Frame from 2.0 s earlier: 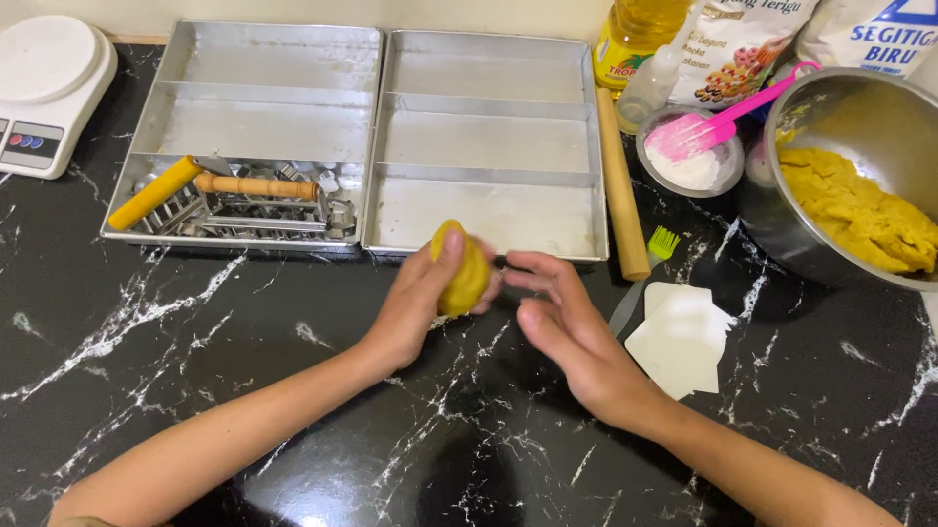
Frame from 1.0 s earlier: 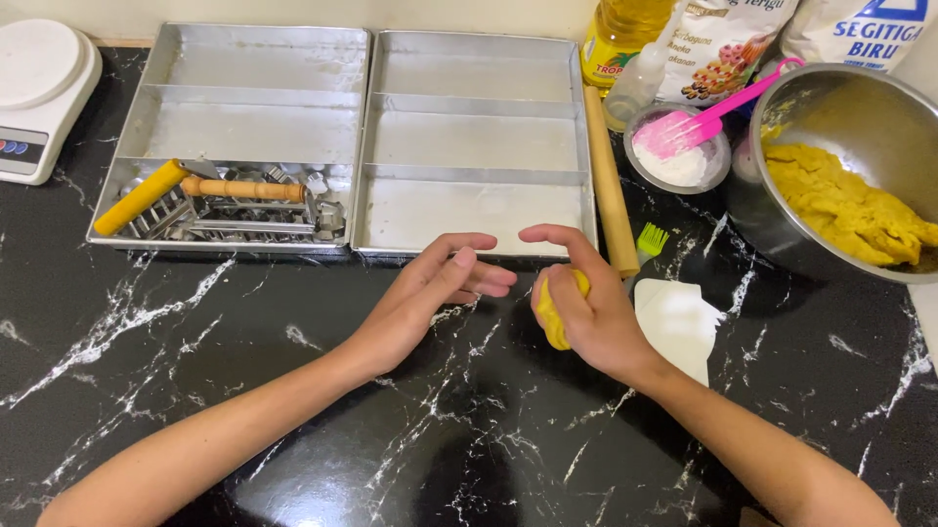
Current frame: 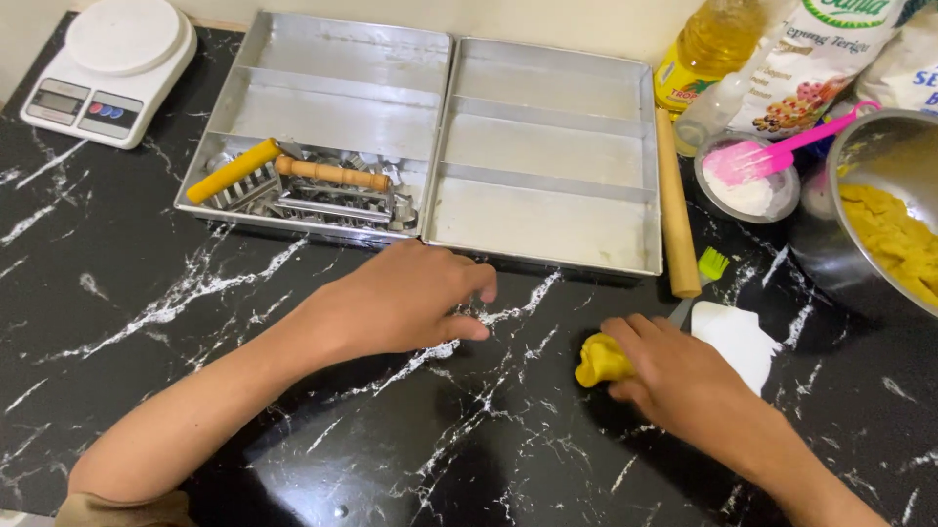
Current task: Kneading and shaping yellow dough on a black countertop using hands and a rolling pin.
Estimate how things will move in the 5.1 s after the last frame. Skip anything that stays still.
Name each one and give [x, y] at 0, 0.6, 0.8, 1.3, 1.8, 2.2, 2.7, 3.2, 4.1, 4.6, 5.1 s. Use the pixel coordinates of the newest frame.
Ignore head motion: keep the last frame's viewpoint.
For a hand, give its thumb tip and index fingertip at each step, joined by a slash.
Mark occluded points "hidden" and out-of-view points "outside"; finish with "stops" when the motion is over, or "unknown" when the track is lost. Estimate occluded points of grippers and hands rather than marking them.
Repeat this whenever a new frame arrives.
small lump of yellow dough: [604, 360] [588, 356] [559, 330] [528, 318] [520, 334] [523, 301] [596, 289] [615, 322] [621, 335] [616, 305] [620, 338]
left hand: [483, 340]/[479, 298] [611, 386]/[615, 301] [590, 354]/[578, 298] [570, 321]/[559, 325] [565, 300]/[537, 352] [497, 238]/[547, 277] [577, 336]/[579, 247] [566, 293]/[584, 249] [534, 269]/[558, 262] [524, 257]/[548, 247] [531, 269]/[555, 266]
right hand: [615, 398]/[600, 328] [589, 351]/[568, 323] [610, 336]/[598, 300] [613, 308]/[615, 288] [614, 295]/[611, 280] [557, 351]/[575, 280] [575, 325]/[586, 259] [609, 312]/[594, 296] [568, 319]/[579, 314] [631, 258]/[585, 286] [609, 270]/[599, 328]

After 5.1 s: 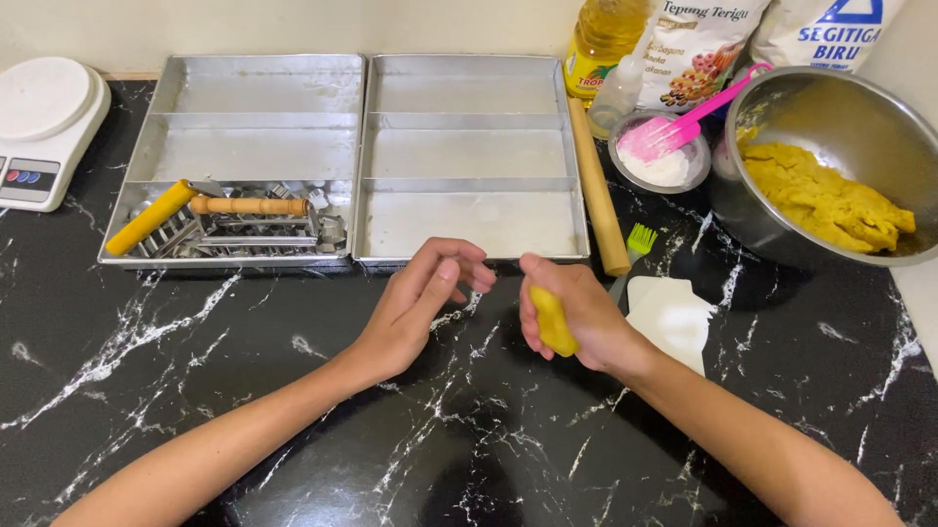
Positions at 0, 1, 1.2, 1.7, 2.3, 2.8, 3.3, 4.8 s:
small lump of yellow dough: [553, 319] [472, 309] [461, 310] [449, 310] [449, 283] [534, 267] [563, 314] [440, 291]
left hand: [451, 265]/[480, 260] [505, 340]/[497, 258] [493, 321]/[489, 280] [479, 286]/[481, 303] [423, 234]/[471, 257] [462, 269]/[497, 258] [443, 247]/[476, 270] [459, 266]/[473, 270]
right hand: [532, 257]/[533, 313] [571, 263]/[488, 278] [579, 240]/[536, 254] [568, 242]/[531, 256] [519, 286]/[495, 263] [520, 290]/[516, 249] [544, 264]/[545, 299] [567, 232]/[519, 267]

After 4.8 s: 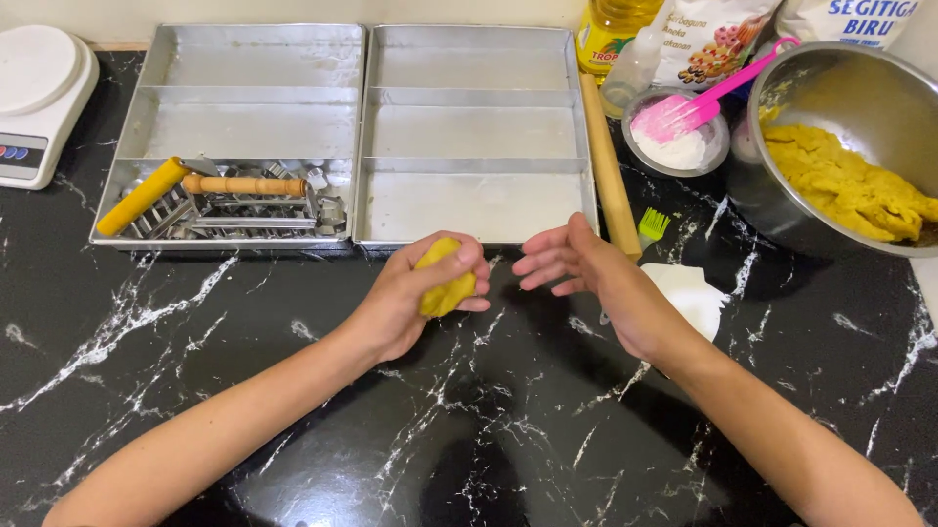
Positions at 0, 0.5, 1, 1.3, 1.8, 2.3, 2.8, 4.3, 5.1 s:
small lump of yellow dough: [444, 277] [434, 290] [483, 271] [537, 276] [571, 315] [567, 315] [500, 303] [425, 280] [556, 291]
left hand: [464, 251]/[479, 255] [483, 267]/[464, 297] [449, 234]/[497, 244] [473, 277]/[497, 243] [458, 248]/[480, 252] [477, 270]/[476, 235] [531, 387]/[510, 241] [442, 229]/[450, 271] [502, 326]/[526, 249]
right hand: [580, 216]/[527, 252] [571, 227]/[524, 257] [535, 266]/[505, 247] [527, 276]/[518, 251] [579, 230]/[551, 319] [558, 235]/[555, 314] [583, 243]/[491, 261] [538, 270]/[505, 291] [543, 248]/[534, 290]

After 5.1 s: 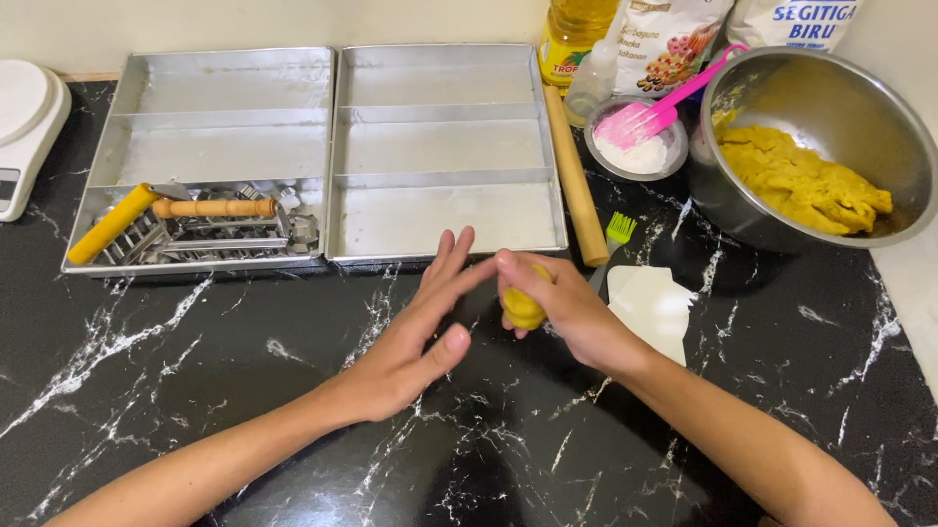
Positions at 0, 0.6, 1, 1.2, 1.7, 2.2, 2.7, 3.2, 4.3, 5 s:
small lump of yellow dough: [525, 297] [535, 309] [481, 292] [439, 309] [404, 300] [401, 300] [403, 305] [400, 307] [495, 309] [524, 335]
left hand: [465, 335]/[491, 259] [444, 291]/[480, 269] [500, 380]/[474, 247] [490, 349]/[454, 245] [438, 284]/[432, 279] [439, 278]/[433, 294] [450, 294]/[428, 315] [397, 238]/[424, 301] [460, 306]/[490, 269] [438, 267]/[466, 277]
right hand: [509, 257]/[505, 297] [502, 270]/[516, 310] [543, 229]/[466, 268] [545, 257]/[458, 291] [553, 231]/[512, 255] [547, 238]/[512, 257] [541, 241]/[512, 261] [526, 255]/[497, 274] [483, 313]/[475, 278] [490, 306]/[515, 341]

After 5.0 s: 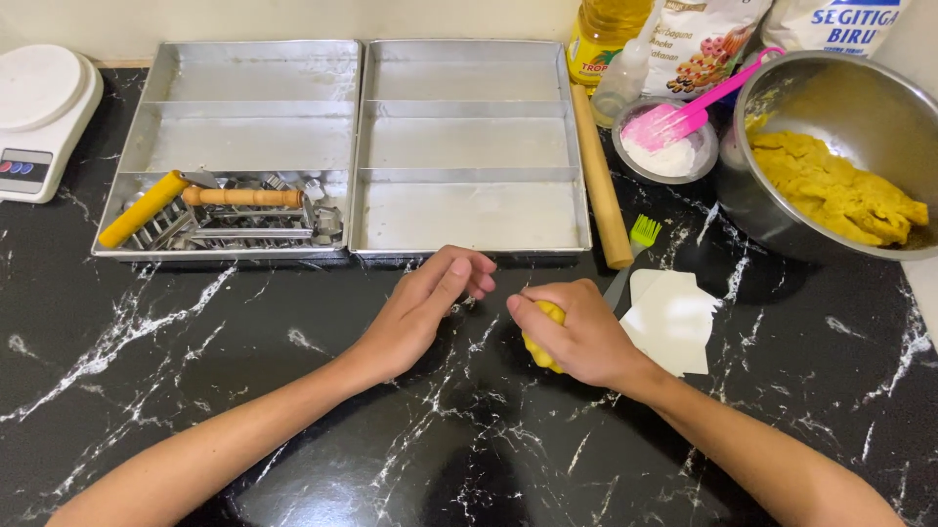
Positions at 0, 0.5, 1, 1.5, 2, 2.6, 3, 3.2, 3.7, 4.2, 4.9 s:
small lump of yellow dough: [545, 334] [558, 320] [559, 322] [475, 293] [432, 307] [439, 296] [528, 280] [538, 295] [571, 334] [506, 326] [513, 337]
left hand: [463, 261]/[488, 273] [482, 284]/[496, 282] [499, 312]/[495, 283] [470, 278]/[475, 241] [427, 237]/[453, 290] [441, 248]/[462, 279] [474, 289]/[505, 255] [451, 256]/[475, 248] [460, 261]/[484, 272] [458, 263]/[468, 263] [492, 380]/[507, 308]
right hand: [512, 302]/[535, 339] [524, 276]/[541, 321] [541, 256]/[535, 310] [569, 258]/[481, 268] [555, 261]/[512, 287] [516, 299]/[498, 280] [507, 305]/[509, 253] [544, 287]/[511, 269] [547, 272]/[556, 330] [491, 353]/[495, 305] [522, 364]/[523, 322]

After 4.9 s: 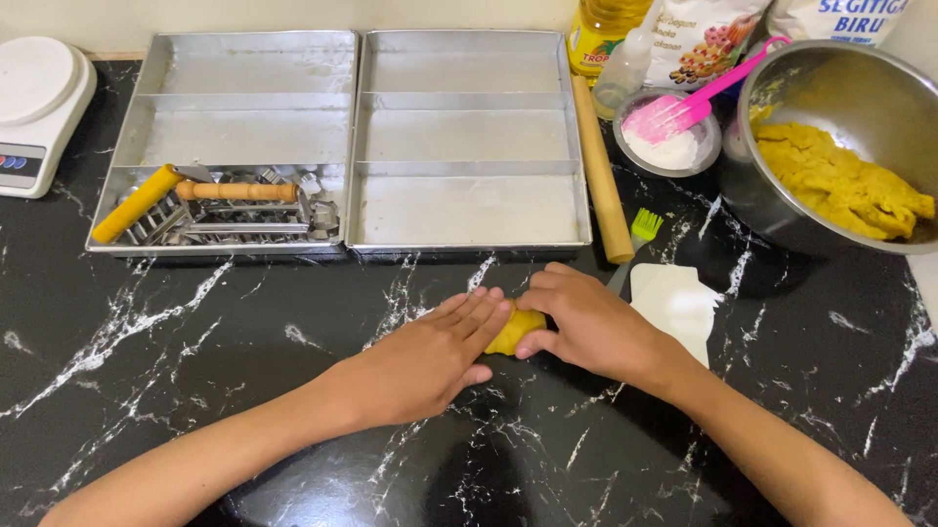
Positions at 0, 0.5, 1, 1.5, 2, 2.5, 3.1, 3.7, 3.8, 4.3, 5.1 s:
small lump of yellow dough: [510, 331] [509, 329] [531, 328] [522, 329] [515, 330] [500, 330] stops
wooden rolling pin: [599, 168] [599, 168] [607, 160] [615, 163] [599, 160] [521, 223] [487, 313] [496, 311] [495, 309] [491, 333] [494, 342]
left hand: [489, 374]/[504, 302] [518, 366]/[522, 280] [584, 366]/[595, 267] [560, 351]/[568, 295] [536, 363]/[527, 315] [505, 340]/[514, 282] [464, 282]/[431, 209] [474, 279]/[452, 210] [474, 277]/[460, 207] [470, 332]/[481, 263] [468, 328]/[461, 250]
right hand: [519, 359]/[521, 316] [581, 312]/[584, 271] [599, 240]/[620, 190] [627, 201]/[616, 175] [592, 268]/[570, 219] [588, 276]/[572, 238] [581, 334]/[536, 288] [551, 269]/[547, 223] [541, 269]/[548, 213] [544, 319]/[533, 265] [541, 338]/[530, 278]

